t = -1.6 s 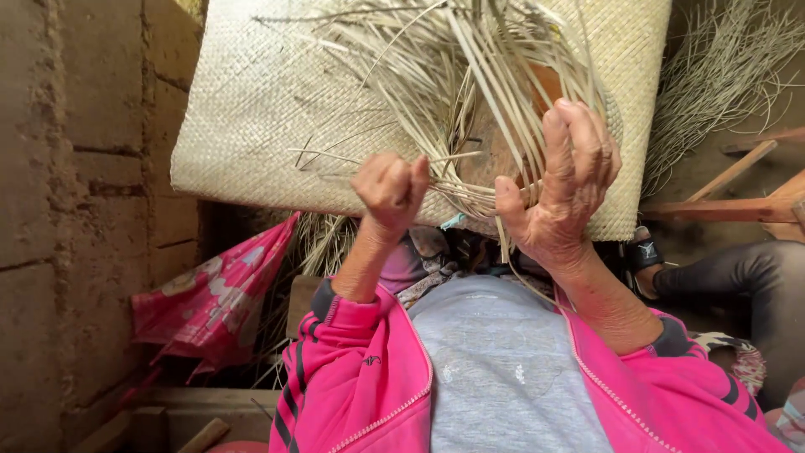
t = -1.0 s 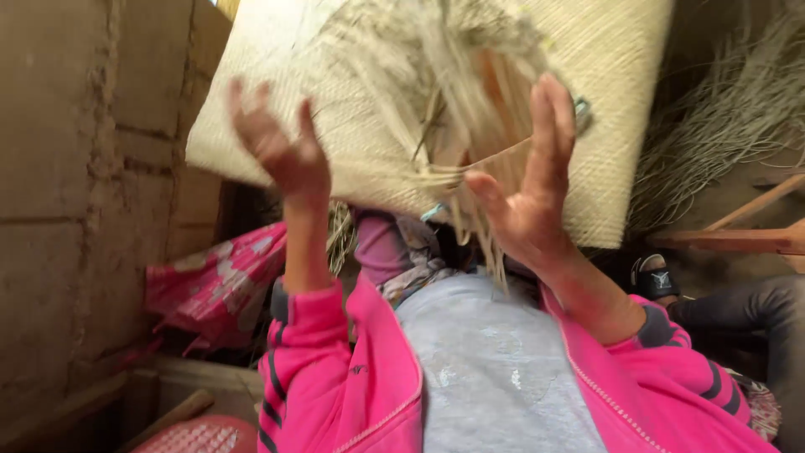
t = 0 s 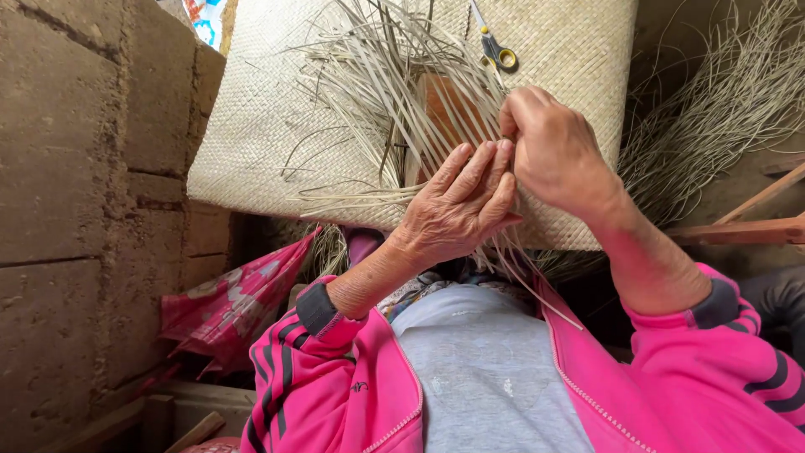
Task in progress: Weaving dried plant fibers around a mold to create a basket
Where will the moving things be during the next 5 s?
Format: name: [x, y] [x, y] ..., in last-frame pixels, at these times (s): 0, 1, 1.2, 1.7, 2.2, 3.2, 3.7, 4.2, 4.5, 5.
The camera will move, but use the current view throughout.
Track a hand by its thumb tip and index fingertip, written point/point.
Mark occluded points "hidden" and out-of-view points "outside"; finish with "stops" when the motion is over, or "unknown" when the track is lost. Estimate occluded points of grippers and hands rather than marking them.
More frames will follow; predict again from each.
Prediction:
partly woven fiber basket on a wooden mold: [459, 141] [463, 142] [462, 143] [467, 141] [466, 158] [457, 153] [465, 161] [452, 159] stops
left hand: [524, 214]/[513, 173] [521, 203]/[516, 169] [522, 202]/[518, 168] [537, 219]/[543, 194] [500, 139]/[494, 135] [426, 178]/[411, 183] [422, 178]/[417, 181] [427, 185]/[418, 140] [425, 184]/[413, 131] [432, 180]/[414, 143]
right hand: [535, 136]/[510, 132] [504, 131]/[507, 126] [507, 129]/[513, 125] [544, 127]/[555, 84] [488, 169]/[534, 108] [487, 173]/[482, 149] [491, 178]/[488, 145] [450, 225]/[451, 164] [443, 164]/[434, 156] [438, 214]/[427, 200]

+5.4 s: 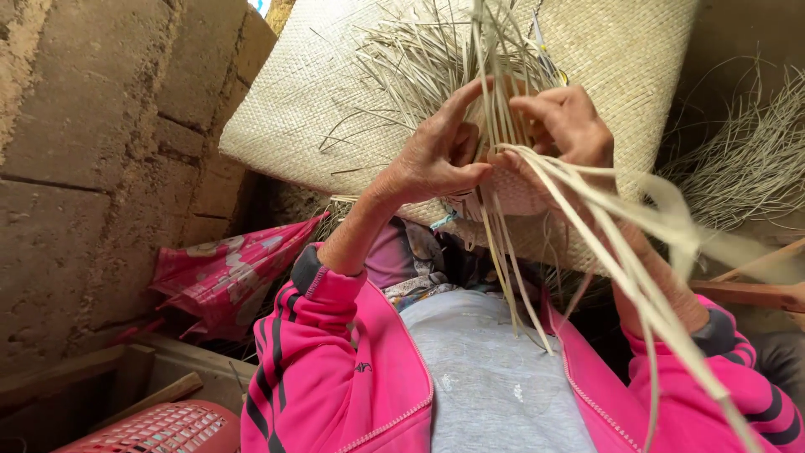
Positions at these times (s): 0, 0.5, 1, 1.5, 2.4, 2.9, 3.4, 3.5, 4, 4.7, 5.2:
left hand: [485, 165]/[488, 79] [493, 168]/[491, 119] [493, 165]/[487, 117] [489, 162]/[490, 118] [499, 158]/[491, 113] [511, 161]/[492, 108] [508, 158]/[492, 107] [508, 158]/[492, 106] [514, 159]/[493, 103] [518, 151]/[493, 112] [521, 156]/[488, 81]
right hand: [497, 157]/[513, 109] [483, 183]/[496, 161] [496, 192]/[505, 175] [497, 170]/[500, 164] [503, 189]/[506, 176] [500, 182]/[503, 166] [524, 165]/[521, 154] [515, 144]/[512, 143] [510, 185]/[509, 178] [520, 185]/[522, 169] [535, 120]/[535, 111]

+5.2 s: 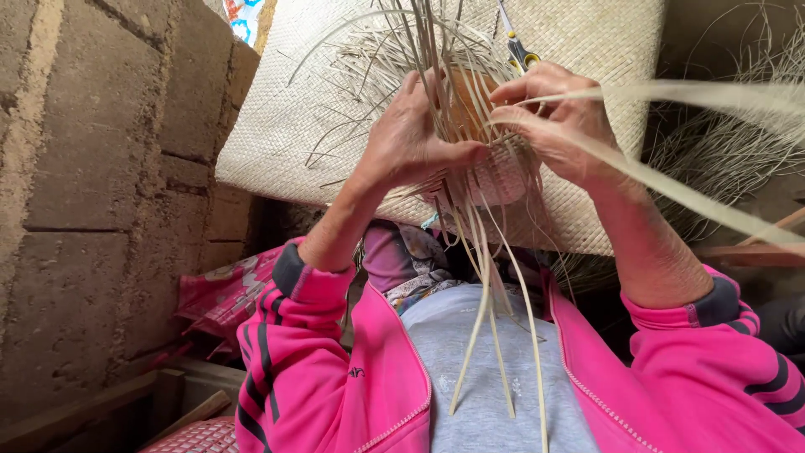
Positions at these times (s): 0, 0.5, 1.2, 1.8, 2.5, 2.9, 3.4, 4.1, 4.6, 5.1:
left hand: [485, 149]/[446, 80] [491, 146]/[462, 79] [489, 142]/[487, 87] [498, 138]/[488, 93] [493, 134]/[473, 69] [494, 143]/[469, 88] [499, 145]/[503, 94] [500, 137]/[496, 95] [499, 129]/[488, 96] [511, 136]/[495, 97]
right hand: [493, 112]/[492, 104] [484, 136]/[483, 125] [487, 130]/[484, 120] [481, 122]/[487, 115] [552, 176]/[568, 103] [509, 174]/[530, 101] [508, 153]/[518, 118] [497, 122]/[497, 101] [517, 142]/[515, 129] [508, 116]/[508, 105]

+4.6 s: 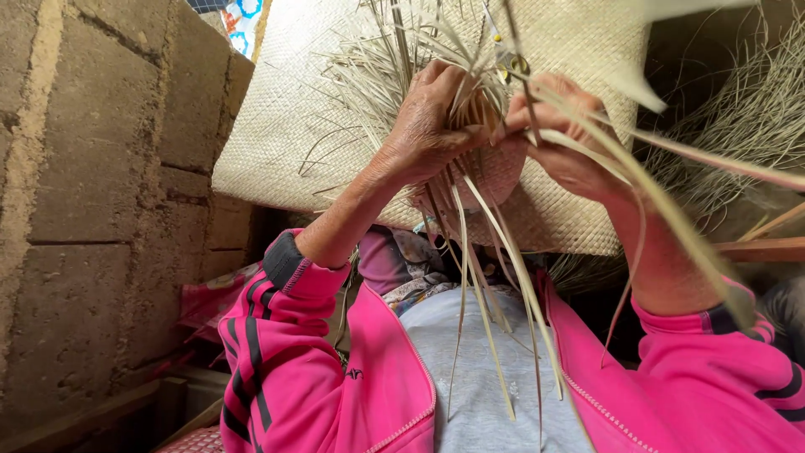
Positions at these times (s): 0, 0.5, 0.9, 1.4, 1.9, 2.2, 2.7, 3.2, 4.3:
left hand: [484, 134]/[472, 102] [495, 140]/[479, 103] [503, 133]/[478, 90] [505, 130]/[480, 100] [509, 133]/[482, 101] [535, 123]/[500, 109] [463, 82]/[471, 79] [428, 43]/[431, 39] outside/[346, 3]
right hand: [502, 145]/[499, 133] [493, 121]/[491, 109] [505, 152]/[502, 143] [501, 122]/[500, 106] [502, 120]/[501, 115] [505, 116]/[510, 99] [468, 166]/[469, 113] [445, 147]/[447, 135] [580, 202]/[587, 187]

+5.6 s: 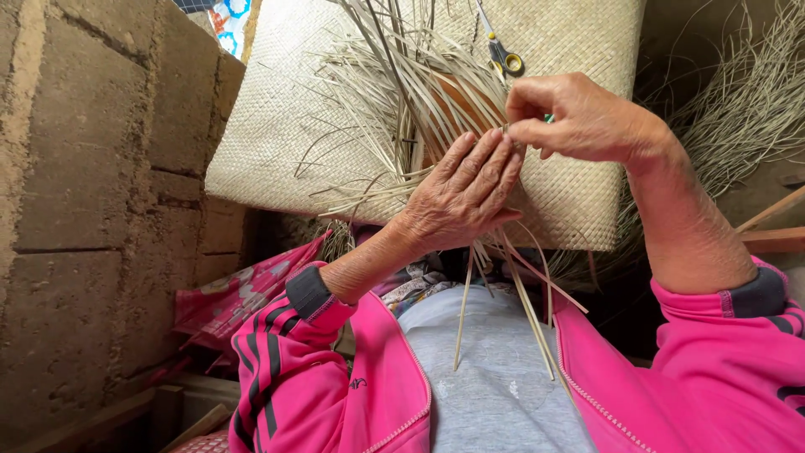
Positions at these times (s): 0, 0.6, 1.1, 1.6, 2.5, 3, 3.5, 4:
left hand: [527, 215]/[522, 160] [497, 118]/[499, 109] [525, 121]/[520, 113] [383, 161]/[387, 169] [164, 175]/[135, 190] unknown
right hand: [520, 136]/[518, 134] [524, 122]/[542, 69] [499, 151]/[533, 99] [495, 158]/[500, 123] [378, 292]/[379, 266] [358, 314]/[355, 316] [423, 272]/[420, 283] [452, 130]/[465, 136]

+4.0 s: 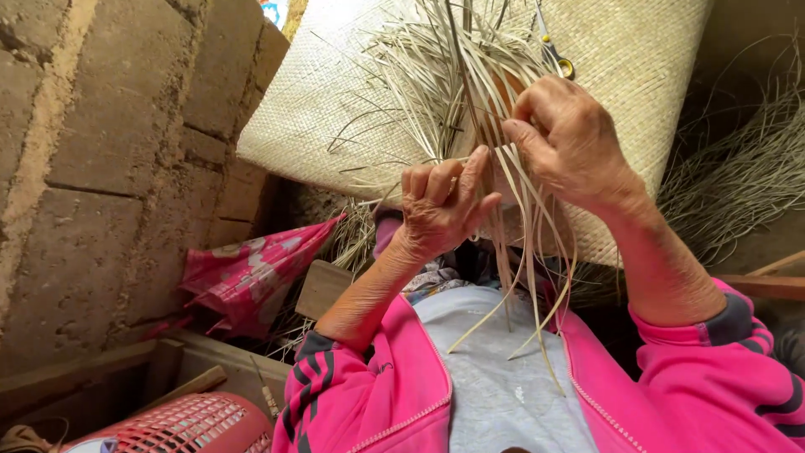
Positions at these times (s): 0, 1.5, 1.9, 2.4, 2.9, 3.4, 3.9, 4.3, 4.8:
left hand: [497, 196]/[481, 153] [470, 151]/[452, 157] [462, 157]/[453, 160] [465, 155]/[458, 157] [456, 173]/[453, 170] [453, 173]/[444, 171] [466, 174]/[450, 166] [451, 165]/[448, 177] [458, 168]/[454, 164]
right hand: [507, 125]/[520, 132] [525, 159]/[531, 130] [524, 160]/[532, 131] [592, 121]/[557, 116] [576, 131]/[519, 98] [557, 145]/[558, 140] [509, 160]/[504, 153] [509, 159]/[504, 152] [538, 162]/[536, 150]

